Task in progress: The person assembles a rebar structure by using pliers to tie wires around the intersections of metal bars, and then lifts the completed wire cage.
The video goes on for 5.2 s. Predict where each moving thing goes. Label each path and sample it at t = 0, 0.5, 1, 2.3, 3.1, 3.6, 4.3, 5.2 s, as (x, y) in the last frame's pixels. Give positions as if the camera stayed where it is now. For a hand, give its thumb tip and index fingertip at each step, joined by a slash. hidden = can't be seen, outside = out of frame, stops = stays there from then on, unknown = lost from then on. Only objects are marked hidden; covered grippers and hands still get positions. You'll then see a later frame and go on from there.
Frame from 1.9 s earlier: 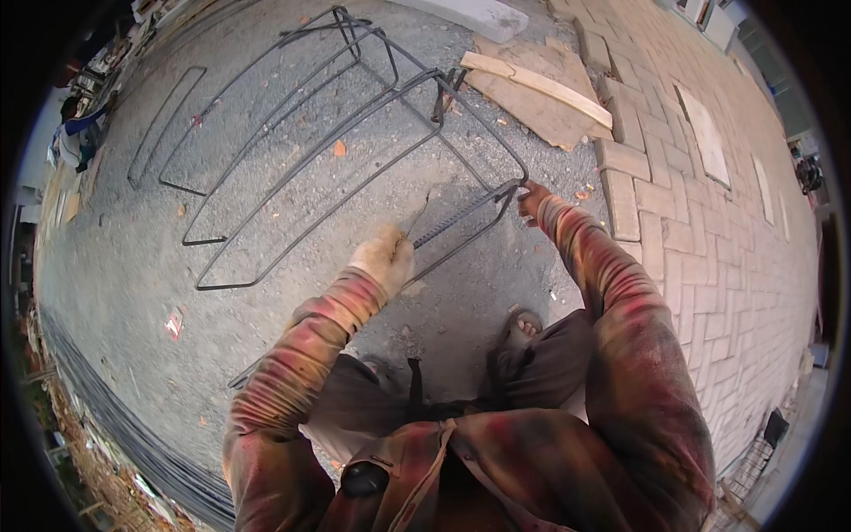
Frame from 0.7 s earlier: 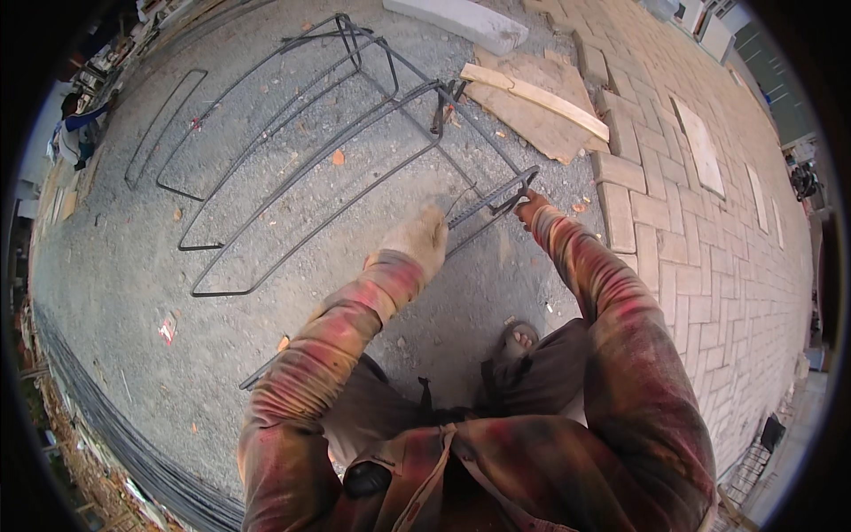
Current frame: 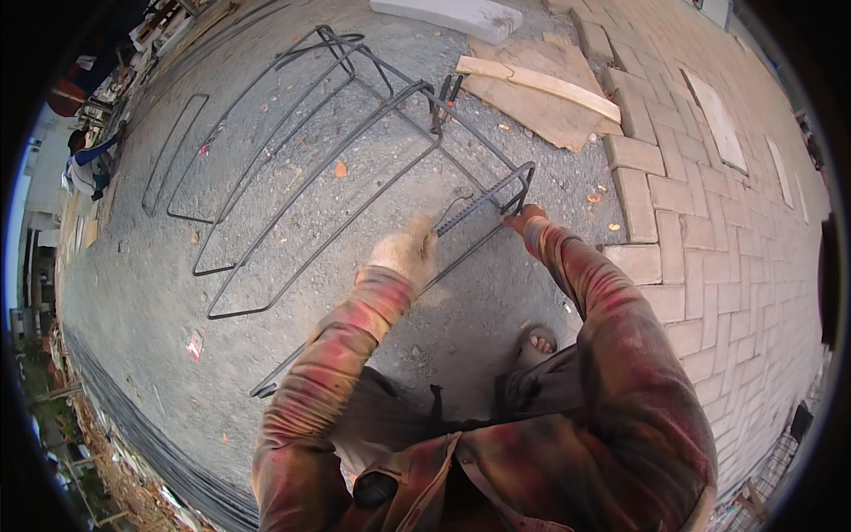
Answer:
rectangular rebar stirrup: (439, 233) (459, 229) (470, 227) (442, 214) (429, 204) (428, 205) (426, 199) (436, 219)
thin tie wire: (452, 205) (466, 205) (463, 208) (451, 199) (444, 187) (446, 186) (452, 180) (457, 197)
left hand: (430, 239)/(425, 234) (447, 237)/(439, 234) (450, 234)/(443, 229) (427, 236)/(427, 229) (417, 210)/(414, 205) (420, 208)/(415, 204) (423, 206)/(415, 200) (430, 225)/(426, 221)
right hand: (504, 220)/(521, 215) (513, 199)/(528, 199) (523, 199)/(529, 204) (522, 205)/(529, 203) (524, 209)/(529, 203) (521, 210)/(523, 204) (517, 216)/(512, 204) (510, 209)/(519, 187)

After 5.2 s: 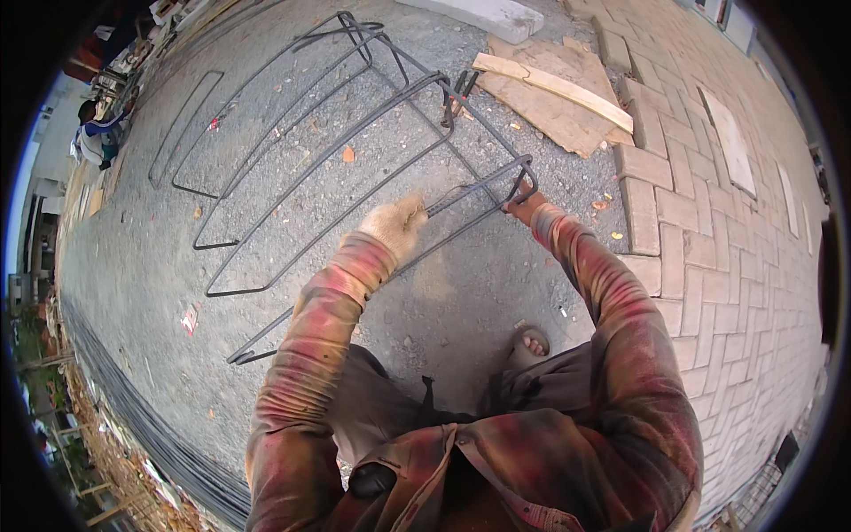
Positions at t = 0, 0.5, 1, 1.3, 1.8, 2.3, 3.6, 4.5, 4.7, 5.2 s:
rectangular rebar stirrup: (428, 213) (432, 222) (437, 222) (438, 220) (443, 230) (447, 227) (411, 241) (421, 227) (433, 222) (443, 223)
rebar cage frame: (343, 140) (343, 140) (343, 140) (343, 140) (343, 140) (342, 124) (347, 130) (355, 132) (345, 135) (351, 117)
thin tie wire: (449, 192) (448, 202) (453, 205) (454, 202) (454, 205) hidden (423, 209) (412, 176) (430, 179) (439, 179)
left hand: (421, 218)/(417, 214) (422, 227)/(419, 222) (427, 229)/(423, 225) (427, 226)/(422, 223) (429, 229)/(426, 225) (433, 230)/(427, 225) (407, 238)/(402, 239) (418, 199)/(412, 202) (431, 205)/(424, 206) (438, 204)/(432, 207)
right hand: (503, 208)/(514, 187) (511, 204)/(516, 189) (510, 197)/(516, 187) (508, 195)/(519, 190) (514, 196)/(525, 189) (522, 181)/(534, 167) (503, 197)/(502, 172) (506, 167)/(500, 169) (509, 167)/(508, 171) (519, 171)/(521, 186)

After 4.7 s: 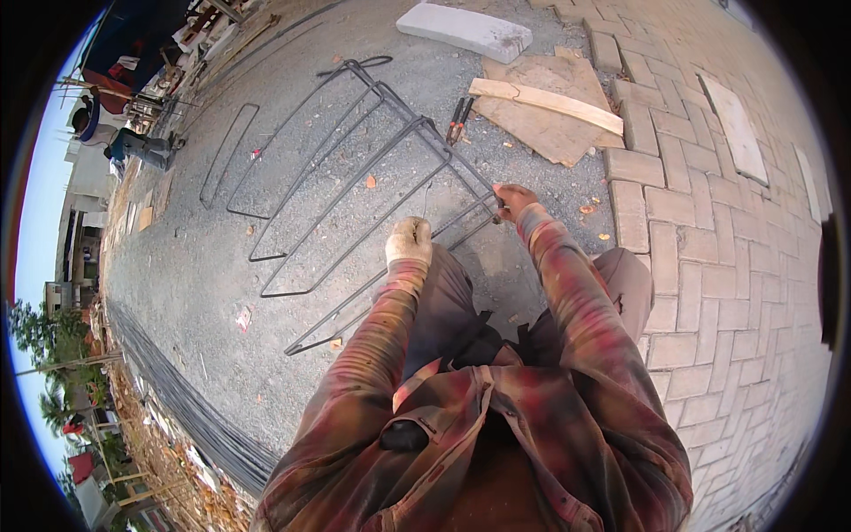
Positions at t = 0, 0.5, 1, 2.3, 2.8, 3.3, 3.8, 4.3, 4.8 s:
rectangular rebar stirrup: (432, 235) (441, 236) (381, 279) (434, 240) (439, 237) (440, 237) (456, 224) (436, 240) (425, 260)
rebar cage frame: (362, 173) (363, 160) (366, 156) (371, 154) (375, 153) (371, 153) (378, 146) (380, 149) (385, 148)
thin tie wire: (425, 203) (432, 203) (453, 191) (514, 185) (516, 178) (515, 180) (507, 187) (495, 208) (490, 218)
left hand: (426, 224)/(423, 224) (432, 223)/(430, 224) (449, 206)/(447, 203) (482, 202)/(482, 203) (492, 184)/(489, 199) (501, 197)/(495, 204) (501, 196)/(499, 203) (493, 195)/(489, 204) (496, 195)/(486, 204)
right hand: (494, 186)/(496, 188) (503, 189)/(507, 201) (498, 193)/(500, 206) (497, 192)/(496, 192) (499, 195)/(499, 191) (498, 197)/(497, 193) (520, 173)/(511, 183) (499, 219)/(495, 219) (484, 222)/(489, 226)

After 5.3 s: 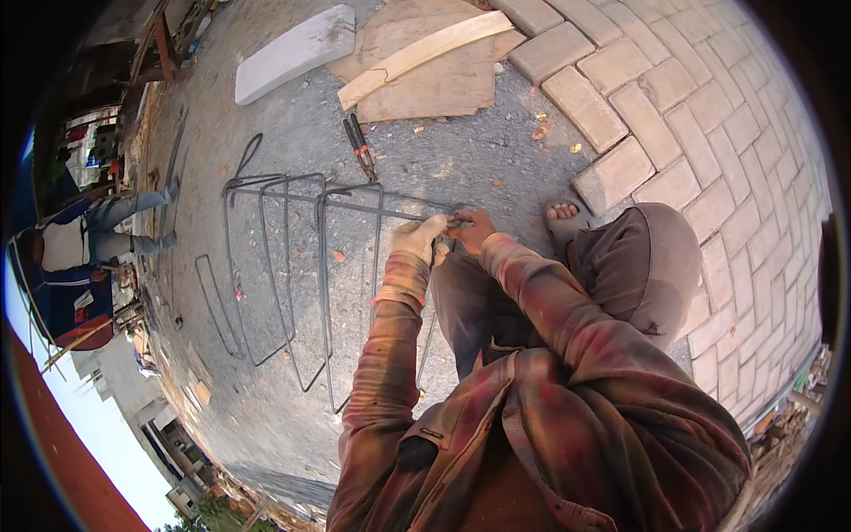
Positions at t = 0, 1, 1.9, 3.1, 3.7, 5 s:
rectangular rebar stirrup: (428, 332) (425, 285) (409, 370) (414, 343) (426, 329) (404, 346)
rebar cage frame: (316, 250) (307, 280) (300, 294) (301, 301) (317, 306) (307, 293)
left hand: (439, 215)/(440, 229) (427, 224)/(424, 220) (440, 211)/(451, 221) (443, 207)/(436, 205) (445, 210)/(445, 197) (453, 236)/(440, 231)
right hand: (445, 225)/(450, 219) (445, 214)/(447, 216) (446, 185)/(447, 188) (449, 179)/(460, 180) (467, 171)/(460, 166) (368, 140)/(358, 144)

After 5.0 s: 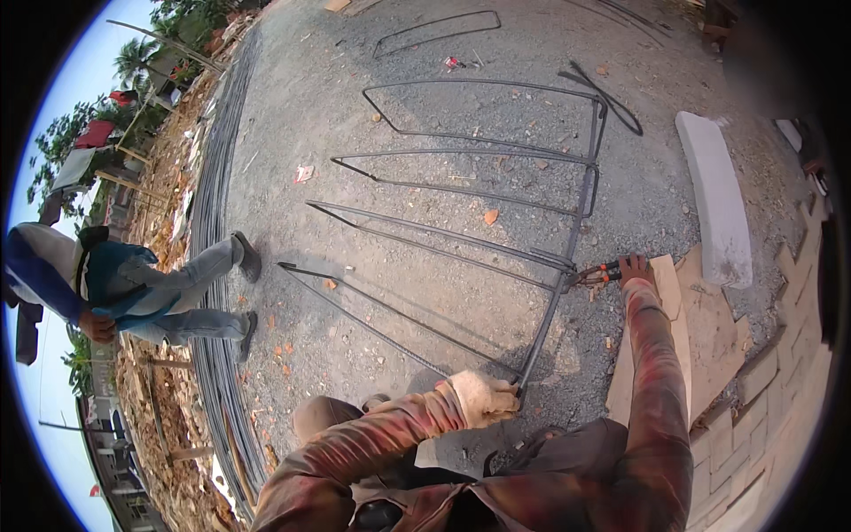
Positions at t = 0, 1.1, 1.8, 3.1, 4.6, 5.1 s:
rectangular rebar stirrup: (399, 339) (409, 322) (411, 325) (415, 311) (403, 316) (401, 329)
rebar cage frame: (472, 213) (474, 242) (464, 237) (457, 217) (473, 219) (477, 218)
orange and black pliers: (605, 273) (629, 411) (574, 428) (566, 436) (567, 428) (567, 421)
left hand: (507, 417)/(515, 405) (519, 407)/(527, 392) (520, 409)/(530, 396) (525, 397)/(532, 390) (518, 408)/(524, 393) (513, 417)/(520, 403)
right hand: (621, 276)/(619, 260) (659, 434)/(665, 422) (635, 436)/(611, 393) (612, 440)/(616, 428) (588, 450)/(595, 427) (577, 438)/(583, 418)

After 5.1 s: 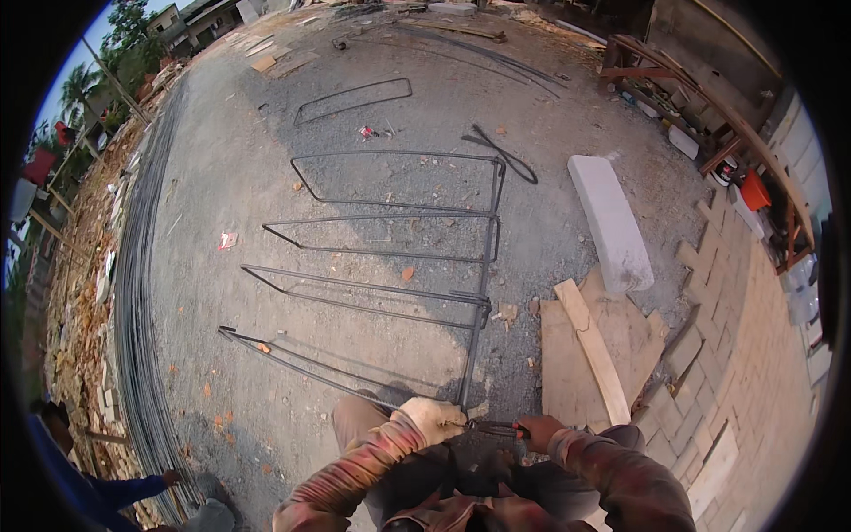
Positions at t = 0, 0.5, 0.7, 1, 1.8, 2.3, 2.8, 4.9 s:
orange and black pliers: (505, 430) (509, 445) (511, 443) (519, 429) (514, 439) (529, 446) (529, 446) (524, 464)
left hand: (457, 431)/(459, 419) (461, 423)/(462, 412) (465, 421)/(467, 410) (461, 421)/(465, 411) (465, 428)/(456, 417) (505, 408)/(514, 426) (503, 410)/(514, 428) (499, 412)/(507, 429)
right hand: (519, 443)/(519, 426) (528, 467)/(523, 468) (525, 470)/(525, 469) (541, 453)/(536, 422) (527, 468)/(528, 462) (540, 468)/(547, 444) (533, 464)/(538, 467) (519, 480)/(522, 478)

